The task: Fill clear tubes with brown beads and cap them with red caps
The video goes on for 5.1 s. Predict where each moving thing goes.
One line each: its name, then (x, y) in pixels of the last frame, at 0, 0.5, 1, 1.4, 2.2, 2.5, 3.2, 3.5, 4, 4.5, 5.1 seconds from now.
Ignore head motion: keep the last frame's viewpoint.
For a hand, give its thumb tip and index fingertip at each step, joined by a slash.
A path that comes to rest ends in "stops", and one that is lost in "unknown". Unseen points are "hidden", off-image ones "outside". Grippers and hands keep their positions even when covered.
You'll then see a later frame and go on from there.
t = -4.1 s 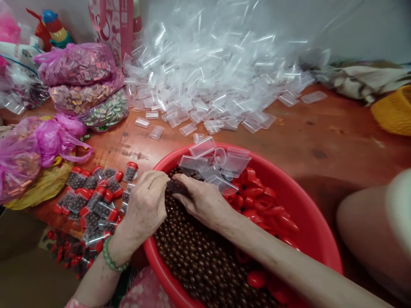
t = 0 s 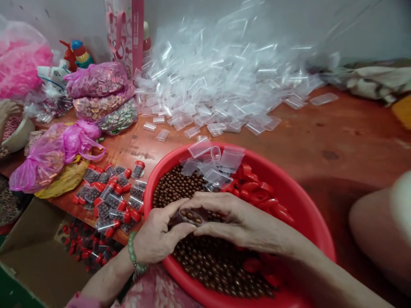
clear plastic tube: (187, 217) (187, 207) (184, 207) (175, 193) (183, 203) (184, 213) (178, 195) (183, 204) (189, 214) (184, 217) (183, 214)
red cap: hidden hidden hidden hidden hidden hidden hidden hidden (197, 207) (188, 208) (184, 204)
left hand: (197, 226)/(201, 203) (197, 217)/(201, 211) (192, 212)/(197, 204) (188, 199)/(189, 196) (187, 208)/(190, 182) (190, 221)/(212, 198) (190, 200)/(193, 194) (196, 209)/(200, 204) (205, 222)/(211, 219) (202, 222)/(199, 224) (186, 195)/(191, 216)
right hand: (192, 231)/(173, 213) (216, 227)/(201, 203) unknown

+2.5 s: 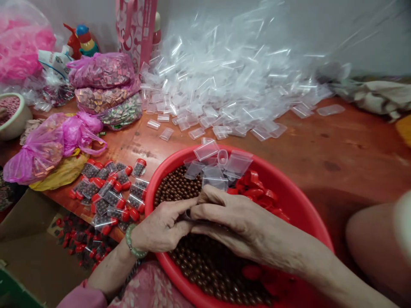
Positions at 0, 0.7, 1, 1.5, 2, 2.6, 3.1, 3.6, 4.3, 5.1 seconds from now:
clear plastic tube: (188, 216) (183, 197) (187, 207) (193, 217) (188, 221) (188, 218) (185, 216) (181, 218) stops
red cap: hidden hidden hidden (205, 212) (194, 212) (189, 207) (190, 204) (183, 204) (181, 201) (183, 206)
left hand: (193, 225)/(219, 203) (195, 203)/(198, 197) (201, 213)/(205, 208) (211, 228)/(217, 224) (207, 226)/(203, 229) (193, 198)/(195, 219) (169, 188)/(207, 221) (179, 192)/(197, 197) (174, 189)/(190, 211) (177, 185)/(208, 204)
right hand: (195, 222)/(192, 226) (230, 217)/(231, 218) (227, 216)/(223, 225) (215, 218)/(205, 209) (202, 222)/(193, 214) (203, 218)/(189, 208) (184, 231)/(185, 201) (175, 216)/(177, 194) (174, 222)/(173, 194) (179, 218)/(173, 194)

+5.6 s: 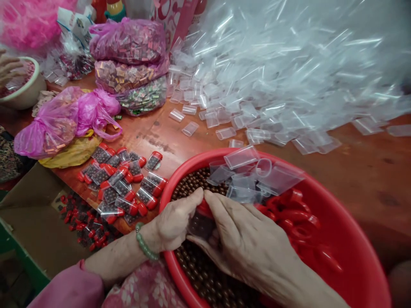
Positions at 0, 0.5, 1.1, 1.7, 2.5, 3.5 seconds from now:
clear plastic tube: (202, 225) (199, 225) (197, 217) (207, 220) (210, 225) (202, 217)
red cap: (205, 208) (203, 209) (201, 199) (211, 206) (220, 218) (206, 200)
left hand: (203, 186)/(235, 215) (205, 194)/(219, 213) (191, 182)/(222, 205) (230, 221)/(223, 226) (234, 233)/(225, 235) (204, 183)/(232, 196)
right hand: (195, 227)/(201, 193) (195, 225)/(198, 192) (191, 223)/(196, 188) (207, 235)/(203, 198) (225, 219)/(221, 224) (195, 216)/(199, 185)

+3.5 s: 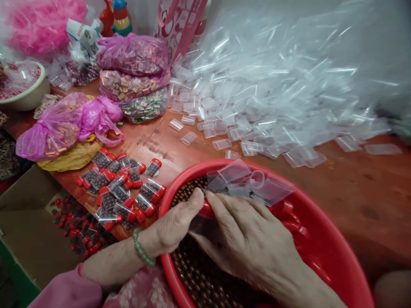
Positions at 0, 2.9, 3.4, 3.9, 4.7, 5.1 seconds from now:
clear plastic tube: (203, 226) (101, 207) hidden hidden hidden hidden
red cap: (206, 209) (105, 197) hidden hidden hidden hidden
clear plastic tube: hidden hidden (240, 192) (228, 209) (204, 227) (202, 242)
left hand: (205, 192)/(231, 206) (118, 198)/(111, 194) (198, 196)/(204, 192) (214, 191)/(217, 192) (217, 191)/(220, 192) (210, 203)/(215, 204)
right hand: (195, 224)/(200, 194) (218, 254)/(198, 216) (253, 206)/(246, 205) (237, 228)/(220, 222) (215, 235)/(204, 240) (205, 258)/(197, 242)

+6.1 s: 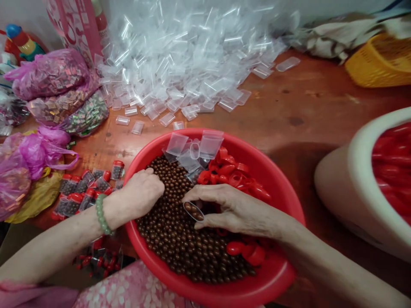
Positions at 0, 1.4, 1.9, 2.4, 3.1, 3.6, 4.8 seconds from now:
clear plastic tube: (194, 210) hidden (175, 224) (175, 224) (175, 224) hidden hidden
clear plastic tube: hidden (170, 192) (169, 197) (164, 200) (164, 195) (182, 221) (173, 220)
left hand: (159, 192)/(157, 198) (179, 203)/(183, 190) (184, 207)/(188, 195) (178, 214)/(181, 204) (178, 204)/(181, 197) (200, 232)/(202, 225) (208, 242)/(200, 225)
right hand: (193, 225)/(182, 208) (184, 221)/(172, 224) (188, 216)/(189, 217) (171, 206)/(182, 206) (219, 212)/(214, 205) (233, 231)/(222, 237) (224, 259)/(219, 234)

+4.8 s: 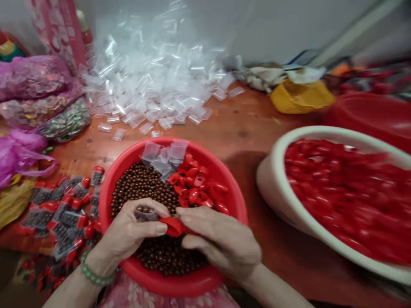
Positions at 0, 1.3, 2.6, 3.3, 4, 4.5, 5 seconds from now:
clear plastic tube: (146, 215) (179, 225) (167, 221) (166, 221) (157, 229) hidden hidden
red cap: (172, 227) (214, 230) (169, 208) (169, 202) (161, 215) hidden hidden
left hand: (172, 230)/(168, 218) (213, 246)/(194, 232) (190, 229)/(184, 233) (155, 182)/(176, 224) (152, 201)/(162, 227) (23, 268)/(16, 270) (150, 241)/(143, 227)
right hand: (183, 242)/(177, 220) (215, 233)/(210, 214) (165, 227)/(164, 197) (158, 228)/(164, 193) (191, 227)/(184, 201) unknown

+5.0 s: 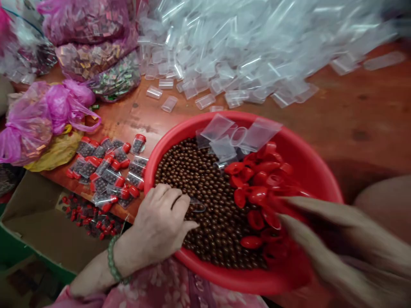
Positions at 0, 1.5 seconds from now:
clear plastic tube: (196, 206) (206, 203)
left hand: (196, 223)/(190, 206) (229, 223)/(218, 197)

